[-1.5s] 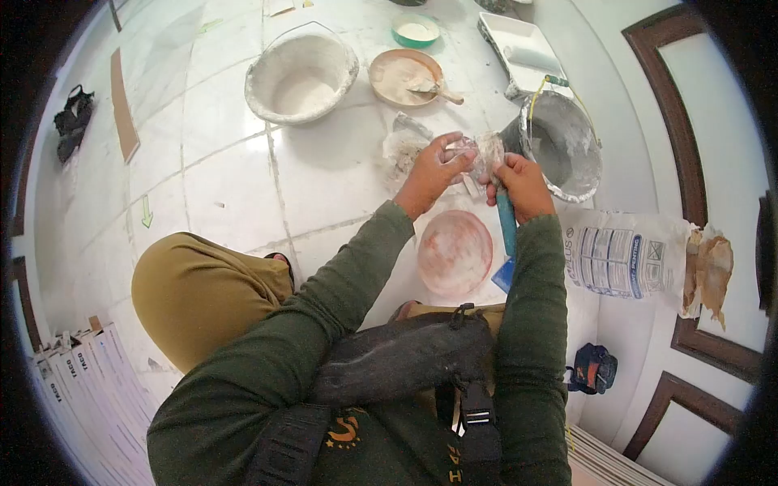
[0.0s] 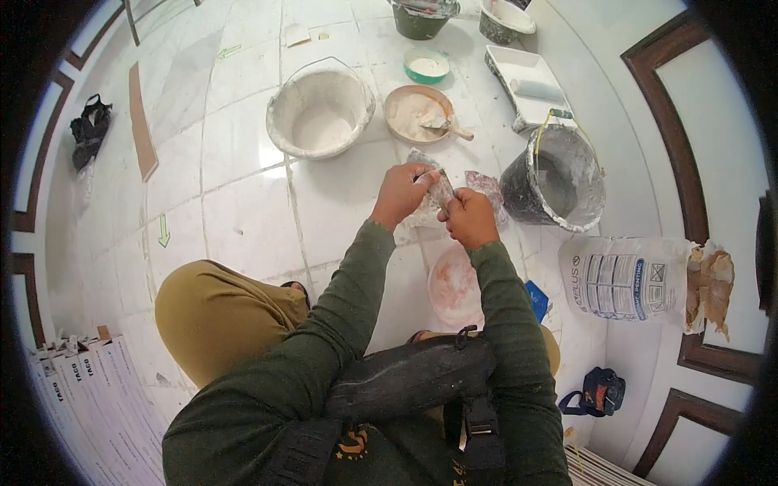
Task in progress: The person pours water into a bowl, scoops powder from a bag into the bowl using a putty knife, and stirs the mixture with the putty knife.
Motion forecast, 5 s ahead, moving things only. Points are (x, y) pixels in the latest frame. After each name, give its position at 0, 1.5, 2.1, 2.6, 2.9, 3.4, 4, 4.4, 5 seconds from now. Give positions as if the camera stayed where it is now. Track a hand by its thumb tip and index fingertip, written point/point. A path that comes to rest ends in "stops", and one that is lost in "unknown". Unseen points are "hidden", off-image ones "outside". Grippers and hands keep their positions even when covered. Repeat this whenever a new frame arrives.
putty knife with teal handle: (446, 197) (459, 192) (451, 187) (464, 196) (458, 189) (414, 143) (518, 190) (630, 231) (628, 249)
left hand: (435, 173)/(431, 174) (418, 168)/(416, 174) (458, 199)/(455, 197) (456, 213)/(451, 205) (453, 202)/(454, 194) (416, 151)/(421, 162) (425, 164)/(430, 180) (465, 266)/(459, 266) (417, 266)/(416, 259)
right hand: (449, 201)/(445, 208) (469, 163)/(462, 164) (491, 157)/(491, 152) (500, 157)/(494, 161) (507, 145)/(495, 152) (492, 161)/(488, 170) (540, 156)/(524, 158) (633, 196)/(630, 200) (636, 217)/(630, 212)

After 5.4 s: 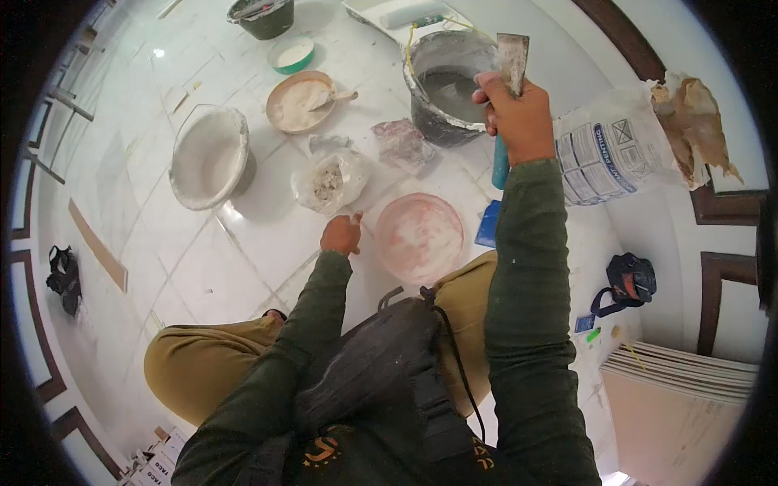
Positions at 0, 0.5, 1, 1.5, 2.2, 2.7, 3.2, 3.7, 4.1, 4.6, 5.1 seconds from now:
putty knife with teal handle: (507, 109) (500, 115) (555, 122) (538, 117) (520, 106) (508, 95) (478, 58) (450, 67) (548, 100) (529, 99) (516, 222)
pink plastic bowl: (419, 238) (420, 238) (437, 181) (442, 139) (411, 131) (396, 128) (380, 107) (372, 105) (429, 77) (374, 101) (454, 181)
left hand: (358, 225)/(356, 232) (388, 234)/(378, 222) (379, 170)/(391, 172) (320, 140)/(337, 136) (259, 103)/(270, 121) (335, 84)/(352, 49) (354, 137)/(343, 86) (344, 118)/(338, 71) (345, 106)/(350, 77) (312, 80)/(329, 66) (314, 122)/(328, 119)
right hand: (482, 78)/(480, 83) (471, 82)/(471, 89) (530, 83)/(531, 93) (500, 106)/(507, 97) (480, 83)/(484, 85) (465, 76)/(465, 78) (458, 67)/(469, 75) (446, 77)/(458, 70) (523, 84)/(520, 68) (463, 93)/(488, 44) (494, 211)/(496, 186)

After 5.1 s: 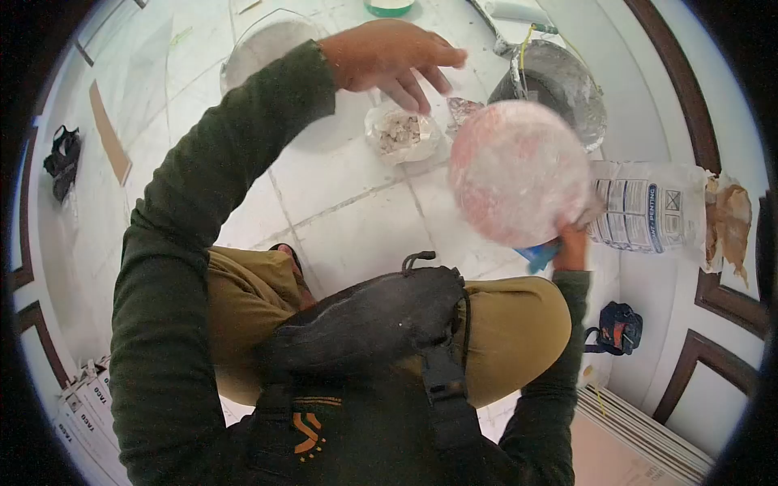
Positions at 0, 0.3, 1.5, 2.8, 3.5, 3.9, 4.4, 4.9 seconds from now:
putty knife with teal handle: (566, 233) (503, 258) (638, 192) hidden hidden hidden outside outside
pink plastic bowl: (520, 174) (476, 209) (577, 74) (334, 104) (234, 75) (272, 25) outside (376, 13)
flat gray plaster-covered scraper: (395, 92) (395, 92) (395, 92) hidden (402, 99) (404, 85) outside (442, 14)
left hand: (458, 56)/(451, 63) (439, 59)/(425, 71) outside/(448, 21) (304, 36)/(315, 46) (195, 44)/(209, 45) (206, 22)/(225, 23) (263, 3)/outside outside
right hand: (555, 215)/(556, 194) (497, 240)/(487, 240) (595, 148)/(639, 122) (358, 26)/(354, 29) (408, 103)/(413, 93) (412, 87)/(413, 78) (510, 8)/(519, 3) outside

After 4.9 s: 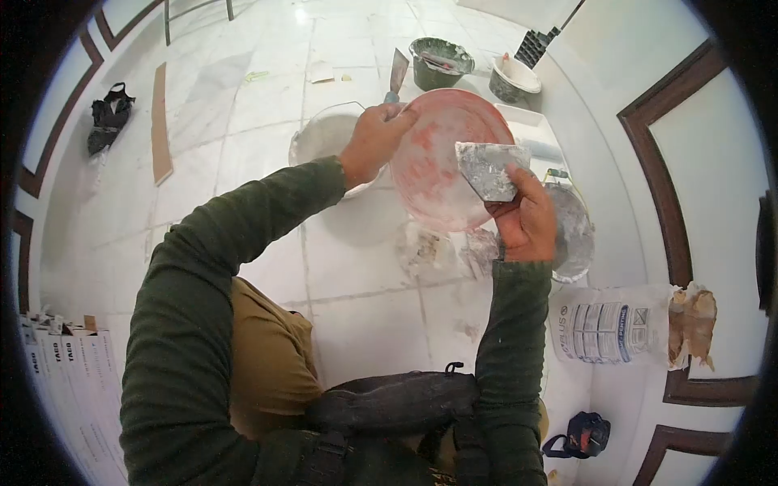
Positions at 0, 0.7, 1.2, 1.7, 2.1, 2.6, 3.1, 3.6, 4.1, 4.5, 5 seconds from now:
putty knife with teal handle: (391, 97) (376, 81) (370, 74) (375, 75) (416, 95) (457, 107) (428, 92) (422, 54) (447, 53) (457, 26) (441, 44)
pink plastic bowl: (447, 158) (431, 145) (426, 137) (434, 137) (463, 171) (488, 176) (476, 165) (447, 115) (480, 116) (504, 114) (482, 133)
flat gray plaster-covered scraper: (491, 170) (519, 181) (547, 198) (536, 183) (483, 154) (465, 170) (450, 194) (503, 201) (456, 220) stops
left hand: (417, 110)/(419, 117) (396, 99)/(389, 97) (394, 91)/(388, 90) (404, 91)/(396, 92) (438, 133)/(427, 113) (454, 150)/(469, 125) (441, 124)/(447, 109) (415, 105)/(431, 73) (426, 96)/(463, 71) (452, 66)/(480, 45) (443, 80)/(447, 61)
right hand: (515, 165)/(507, 155) (536, 176)/(536, 161) (545, 195)/(525, 182) (544, 187)/(538, 165) (497, 160)/(504, 150) (475, 169)/(478, 157) (462, 193)/(465, 182) (513, 202)/(514, 195) (476, 213)/(476, 210) (551, 223)/(550, 222) (527, 240)/(531, 232)

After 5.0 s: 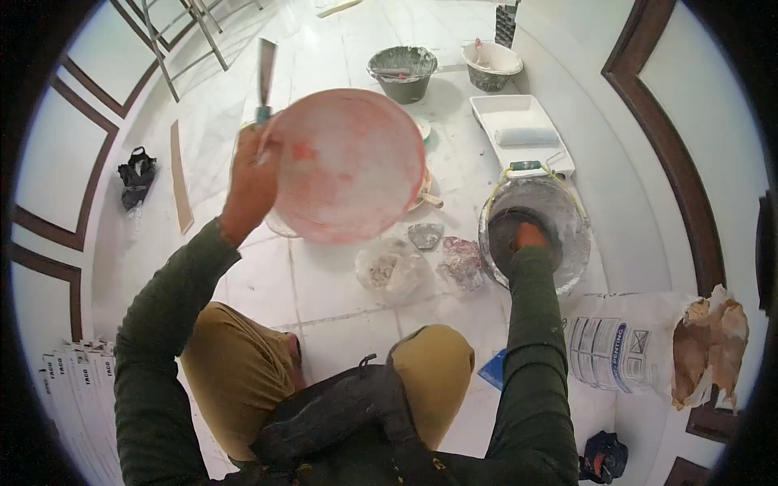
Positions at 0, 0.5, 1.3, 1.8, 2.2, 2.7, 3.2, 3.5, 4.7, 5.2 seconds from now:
putty knife with teal handle: (264, 109) (462, 107) (517, 137) (532, 127) (539, 131) (533, 130) (531, 131) (533, 137) (527, 152) (527, 148)
pink plastic bowl: (344, 166) (492, 182) (512, 209) (530, 185) (538, 182) (540, 185) (539, 182) (531, 196) (515, 217) (535, 212)
clear plastic measuring cup: hidden (549, 237) (542, 210) (565, 217) (546, 208) (560, 233) (573, 232) (560, 205) (558, 245) (581, 239)
left hand: (276, 141)/(282, 118) (481, 137)/(470, 127) (528, 163)/(511, 159) (539, 163)/(538, 143) (541, 172)/(545, 144) (538, 170)/(542, 145) (535, 165)/(538, 144) (536, 166)/(539, 152) (541, 166)/(521, 177) (528, 167)/(534, 162)
right hand: (515, 245)/(521, 235) (554, 250)/(564, 249) (543, 198)/(557, 195) (565, 205)/(577, 199) (546, 199)/(555, 182) (561, 216)/(577, 210) (579, 222)/(597, 223) (561, 188)/(576, 186) (561, 228)/(578, 229) (580, 221)/(592, 214)

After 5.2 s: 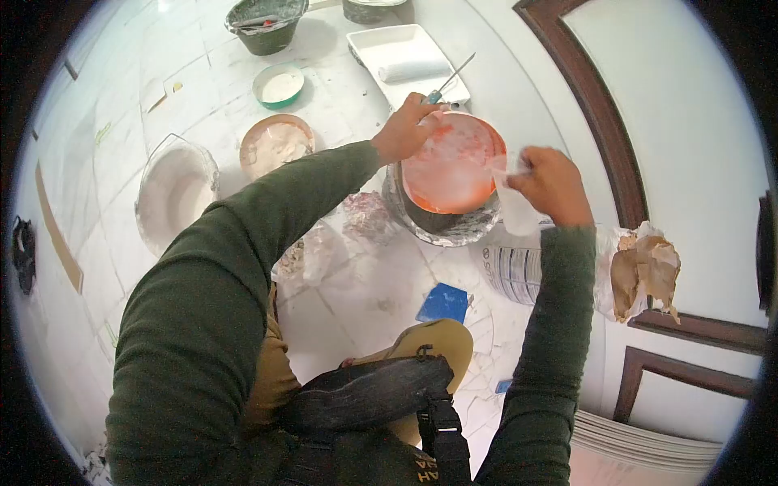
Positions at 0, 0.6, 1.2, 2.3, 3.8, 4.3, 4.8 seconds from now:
putty knife with teal handle: (438, 94) (444, 96) (451, 82) (484, 58) (479, 61) (467, 61) (490, 68)
pink plastic bowl: (452, 163) (453, 169) (472, 155) (485, 121) (471, 121) (467, 119) (481, 121)
clear plastic measuring cup: (515, 197) (492, 200) (474, 220) (442, 186) (464, 164) (453, 172) (470, 186)
left hand: (441, 117)/(444, 108) (446, 119)/(452, 109) (455, 113)/(464, 97) (479, 109)/(492, 76) (479, 107)/(480, 76) (470, 106)/(469, 78) (479, 125)/(491, 85)
right hand: (513, 179)/(524, 169) (485, 182)/(499, 171) (465, 195)/(472, 187) (440, 192)/(449, 185) (475, 128)/(481, 129) (457, 140)/(458, 135) (484, 184)/(489, 185)

